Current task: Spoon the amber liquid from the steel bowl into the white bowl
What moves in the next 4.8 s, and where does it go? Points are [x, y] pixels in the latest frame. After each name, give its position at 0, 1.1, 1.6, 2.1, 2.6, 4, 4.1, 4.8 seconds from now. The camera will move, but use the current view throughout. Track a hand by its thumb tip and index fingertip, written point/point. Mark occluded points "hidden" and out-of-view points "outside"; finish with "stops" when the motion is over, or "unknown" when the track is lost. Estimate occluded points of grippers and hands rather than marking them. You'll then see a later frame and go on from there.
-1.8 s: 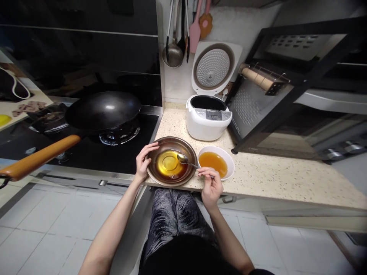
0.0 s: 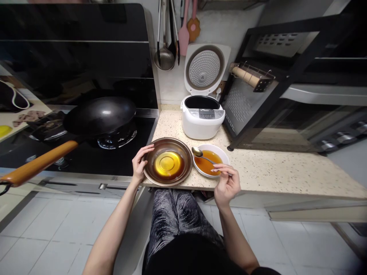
metal spoon: [203, 156] [208, 161] [179, 169] [178, 171] [177, 169] [205, 157] [208, 157] [209, 161]
right hand: [225, 170]/[219, 172] [219, 178]/[213, 178] [194, 179]/[188, 181] [194, 179]/[188, 182] [195, 177]/[189, 181] [228, 173]/[222, 173] [230, 173]/[224, 173] [212, 181]/[206, 180]

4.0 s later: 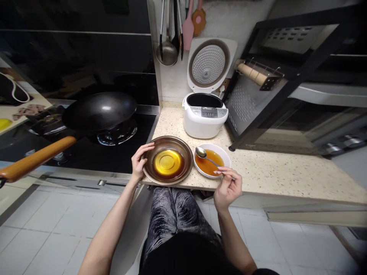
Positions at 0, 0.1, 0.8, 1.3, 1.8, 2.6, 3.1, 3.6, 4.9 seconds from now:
metal spoon: [206, 157] [209, 157] [210, 161] [204, 161] [182, 169] [175, 170] [178, 168] [184, 163] [210, 161]
right hand: [229, 174]/[223, 174] [231, 174]/[225, 174] [212, 182]/[206, 181] [224, 179]/[219, 179] [196, 176]/[191, 179] [193, 177]/[188, 181] [196, 178]/[190, 182] [204, 175]/[197, 178] [216, 179]/[210, 179]

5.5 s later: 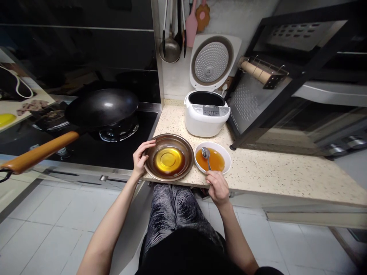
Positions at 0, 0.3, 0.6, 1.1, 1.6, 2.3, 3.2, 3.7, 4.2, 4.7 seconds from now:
metal spoon: [208, 159] [207, 159] [185, 163] [181, 166] [179, 166] [180, 164] [200, 157] [212, 157] stops
right hand: [208, 179]/[201, 178] [217, 181]/[211, 180] [199, 181]/[192, 182] [192, 178]/[185, 180] [192, 176]/[186, 178] [194, 176]/[188, 178] [218, 175]/[211, 175] [226, 173]/[220, 173] [213, 179]/[205, 177] [211, 180]/[203, 177]

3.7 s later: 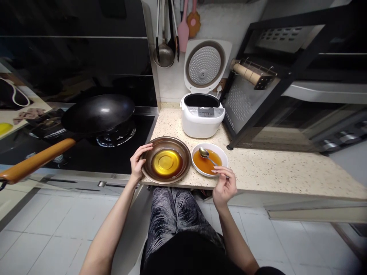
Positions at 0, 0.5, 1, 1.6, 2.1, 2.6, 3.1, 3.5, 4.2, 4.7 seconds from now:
metal spoon: [209, 158] [207, 160] [210, 161] [208, 162] [178, 170] [176, 172] [175, 169] [178, 170] [184, 166] [188, 162]
right hand: [223, 173]/[217, 173] [210, 179]/[202, 178] [209, 181]/[201, 178] [215, 180]/[209, 179] [192, 180]/[185, 183] [191, 182]/[185, 186] [189, 178]/[183, 180] [192, 178]/[186, 181] [200, 176]/[193, 179] [206, 173]/[199, 175]

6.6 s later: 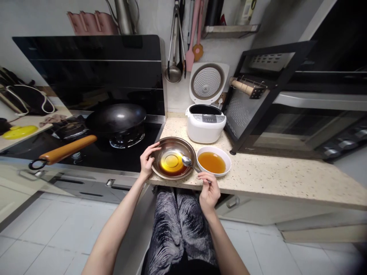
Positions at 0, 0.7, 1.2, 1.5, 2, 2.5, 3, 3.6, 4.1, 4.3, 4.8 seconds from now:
metal spoon: [192, 166] [184, 169] [183, 169] [184, 168] [191, 163] [207, 161] [210, 164] [208, 165] [207, 162] [194, 166] [186, 170]
right hand: [206, 179]/[199, 180] [196, 177]/[190, 179] [196, 177]/[191, 180] [199, 177]/[192, 180] [208, 175]/[202, 176] [224, 174]/[218, 174] [221, 176]/[215, 175] [209, 181]/[201, 177] [217, 180]/[213, 179] [207, 180]/[202, 179] [196, 177]/[191, 179]

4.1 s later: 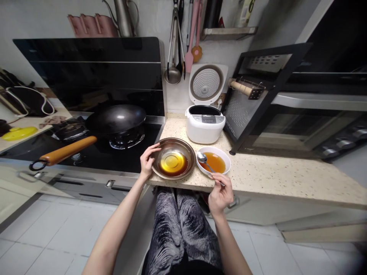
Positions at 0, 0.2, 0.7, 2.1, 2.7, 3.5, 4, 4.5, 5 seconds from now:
metal spoon: [206, 163] [194, 166] [186, 170] [191, 164] [202, 161] [210, 163] [208, 162] [207, 163] [187, 167]
right hand: [217, 180]/[212, 179] [207, 180]/[202, 180] [196, 178]/[191, 179] [205, 175]/[199, 177] [218, 172]/[212, 173] [217, 176]/[212, 175] [208, 181]/[202, 177] [215, 179]/[210, 178] [196, 178]/[191, 179]

